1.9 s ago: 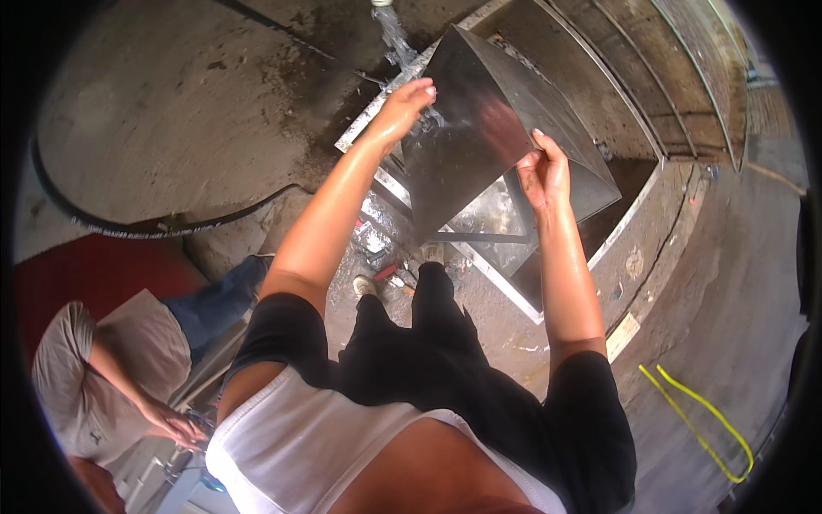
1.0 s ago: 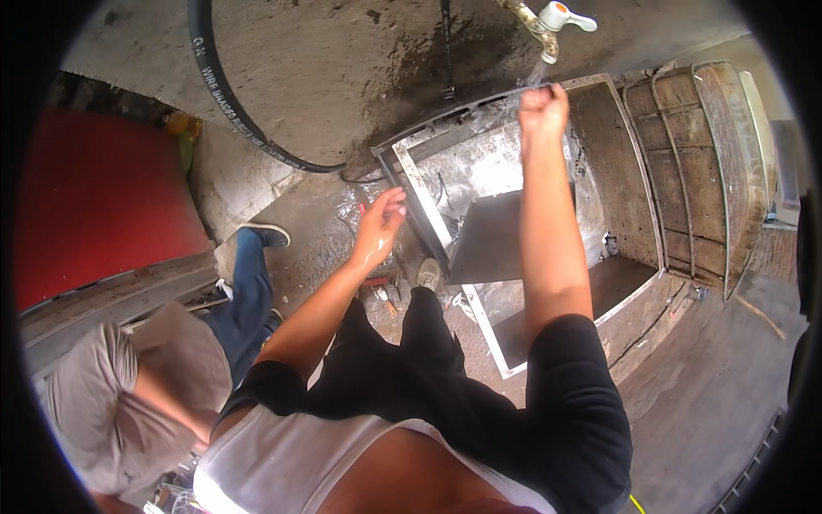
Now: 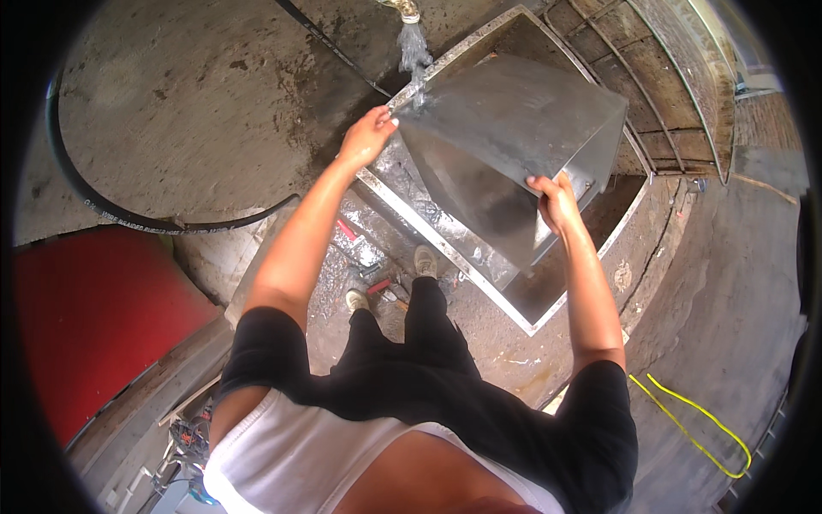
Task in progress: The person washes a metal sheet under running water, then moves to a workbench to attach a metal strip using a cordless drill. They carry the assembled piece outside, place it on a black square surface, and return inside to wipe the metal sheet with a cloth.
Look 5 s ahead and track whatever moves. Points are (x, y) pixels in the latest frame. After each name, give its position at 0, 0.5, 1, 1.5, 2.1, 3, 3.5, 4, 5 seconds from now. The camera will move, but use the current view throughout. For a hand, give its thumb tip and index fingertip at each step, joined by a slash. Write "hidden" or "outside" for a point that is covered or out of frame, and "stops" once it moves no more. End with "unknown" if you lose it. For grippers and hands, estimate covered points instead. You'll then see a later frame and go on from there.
folded stainless steel sheet cover: (507, 148) (462, 143) (447, 149) (462, 137) (497, 151) (488, 148) (506, 147) (506, 138) (535, 143)
left hand: (395, 122)/(384, 109) (394, 156)/(397, 170) (365, 150)/(373, 162) (415, 127)/(413, 135) (434, 182)/(436, 176) (423, 182)/(420, 174) (451, 171)/(454, 173) (393, 79)/(380, 88) (402, 59)/(407, 55)
right hand: (531, 179)/(533, 170) (525, 175)/(525, 178) (438, 58)/(440, 65) (533, 154)/(543, 157) (523, 220)/(529, 226) (516, 186)/(497, 192) (516, 197)/(516, 189) (529, 197)/(531, 186) (522, 202)/(520, 196)

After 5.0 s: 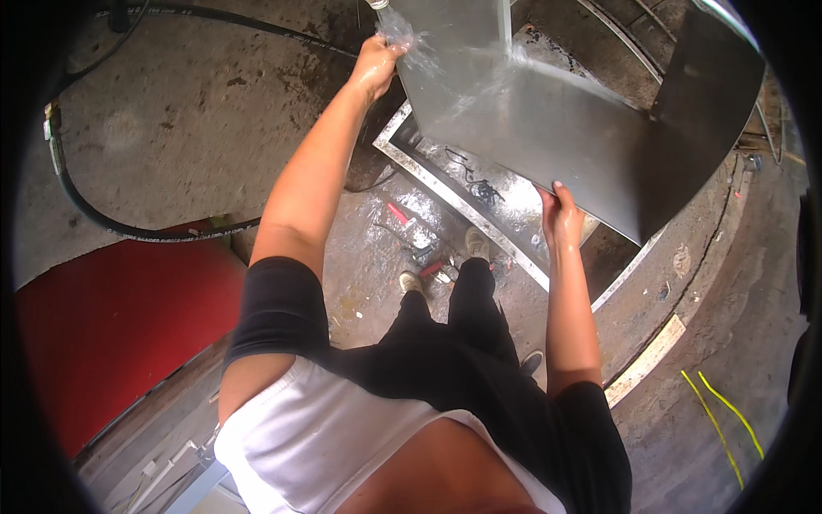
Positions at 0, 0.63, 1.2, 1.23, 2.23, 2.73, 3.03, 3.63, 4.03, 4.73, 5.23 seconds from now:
folded stainless steel sheet cover: (565, 116) (539, 87) (558, 88) (560, 89) (554, 121) (556, 149) (510, 128) (515, 123) (554, 112) (533, 152) (529, 131)
left hand: (410, 42)/(415, 37) (408, 20)/outside (498, 132)/(515, 115) (500, 131)/(515, 112) (416, 79)/(413, 71) (442, 145)/(439, 124) (416, 138)/(413, 106) (390, 16)/(405, 6) (403, 104)/(410, 82) (452, 44)/(469, 20) outside
right hand: (558, 182)/(557, 175) (498, 127)/(509, 115) (527, 127)/(529, 123) (528, 127)/(530, 123) (554, 191)/(561, 179) (571, 234)/(570, 233) (547, 212)/(540, 203) (571, 207)/(563, 194) (588, 193)/(580, 192) (517, 200)/(491, 193) (506, 207)/(492, 203)

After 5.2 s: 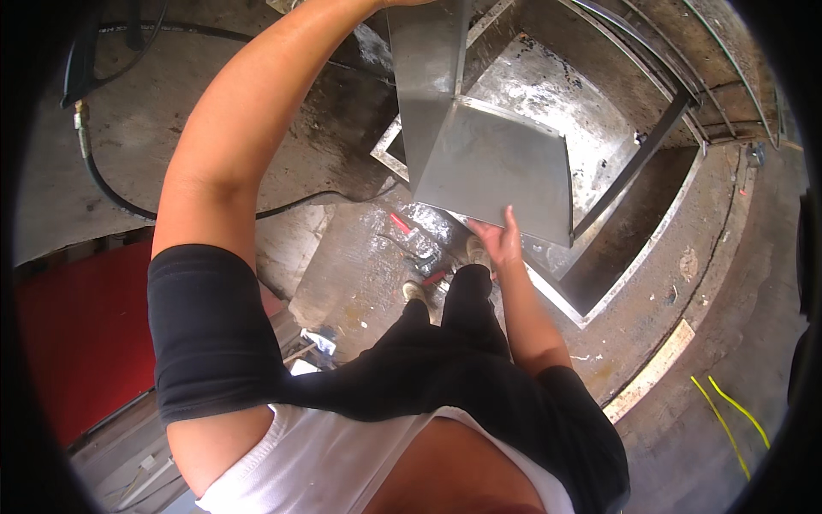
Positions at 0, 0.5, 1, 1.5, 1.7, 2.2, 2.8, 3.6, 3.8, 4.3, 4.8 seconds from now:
folded stainless steel sheet cover: (507, 128) (485, 116) (490, 143) (487, 93) (492, 65) (540, 91) (541, 153) (470, 99) (467, 94) (505, 100) (502, 81)
left hand: outside outside (428, 4)/outside outside outside outside (484, 34)/(500, 25) (449, 118)/(445, 88) (454, 97)/(443, 69) (472, 137)/(464, 101) (517, 149)/(517, 105)
right hand: (498, 209)/(486, 206) (488, 198)/(493, 197) (498, 240)/(502, 240) (448, 156)/(448, 152) (437, 116)/(434, 111) (476, 141)/(468, 136) (576, 232)/(578, 230) (487, 138)/(486, 115) (500, 131)/(502, 103) (538, 125)/(536, 102) (534, 102)/(533, 91)

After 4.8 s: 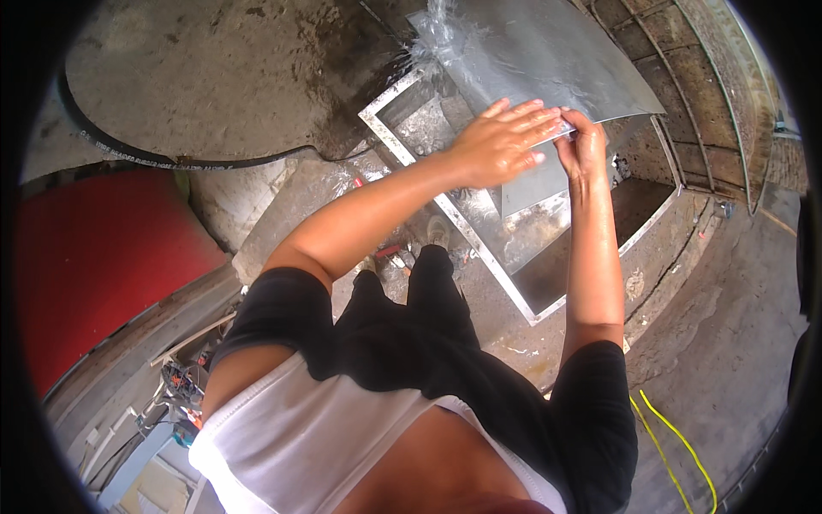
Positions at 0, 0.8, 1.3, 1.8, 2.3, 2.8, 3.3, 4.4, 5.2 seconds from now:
folded stainless steel sheet cover: (533, 84) (520, 110) (496, 129) (508, 133) (517, 149) (543, 152) (535, 181) (239, 308) (120, 198)
left hand: (536, 155)/(545, 112) (431, 26)/(438, 24) (590, 119)/(604, 100) (439, 41)/(443, 41) outside outside (285, 273)/(280, 258) (318, 394)/(319, 391) (268, 344)/(266, 340)
right hand: (559, 113)/(559, 103) (559, 163)/(562, 137) (507, 191)/(505, 166) (534, 205)/(535, 173) (551, 207)/(555, 181) (597, 198)/(600, 170) (643, 243)/(640, 227) (231, 286)/(232, 282) (122, 192)/(122, 183)

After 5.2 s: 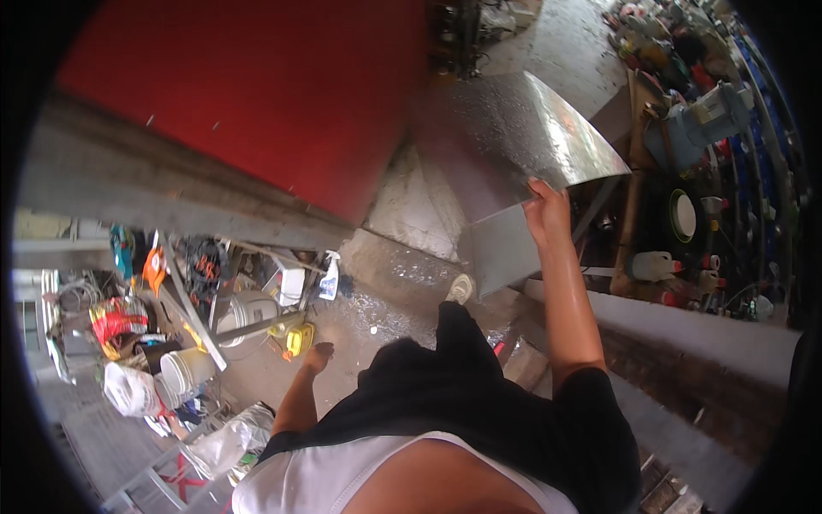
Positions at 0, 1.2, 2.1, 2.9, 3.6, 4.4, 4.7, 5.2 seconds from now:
folded stainless steel sheet cover: (514, 161) outside outside outside outside outside stops
left hand: (328, 356)/(330, 351) (446, 78)/(443, 81) outside outside outside outside outside outside
right hand: (531, 178)/(538, 168) (587, 4)/(591, 6) outside outside outside outside outside outside

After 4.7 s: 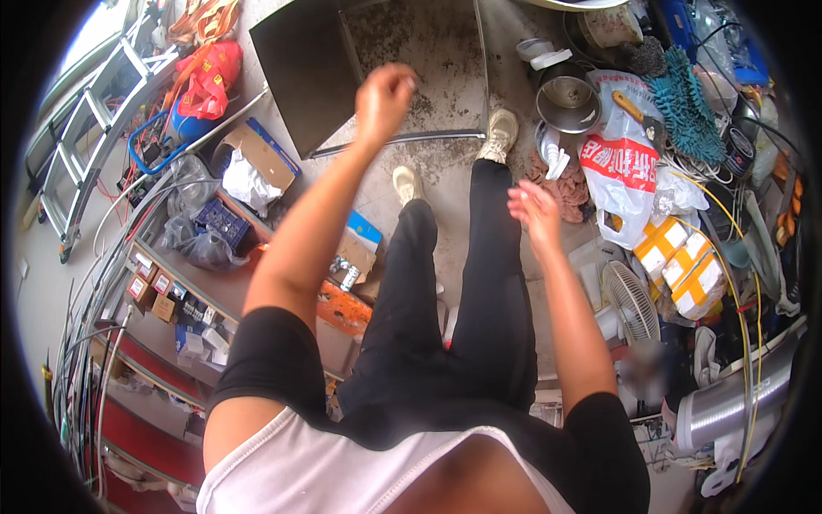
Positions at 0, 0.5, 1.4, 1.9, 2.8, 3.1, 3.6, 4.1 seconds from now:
left hand: (412, 80)/(414, 76) (470, 166)/(477, 165) (500, 159)/(502, 157) (517, 162)/(516, 160) (494, 181)/(493, 179) (506, 176)/(508, 174) (497, 167)/(493, 166) (496, 176)/(498, 183)
right hand: (523, 191)/(521, 181) (490, 132)/(495, 132) (508, 155)/(511, 155) (511, 159)/(519, 154) (507, 162)/(505, 165) (505, 167)/(505, 166) (504, 165)/(510, 162) (513, 159)/(514, 164)

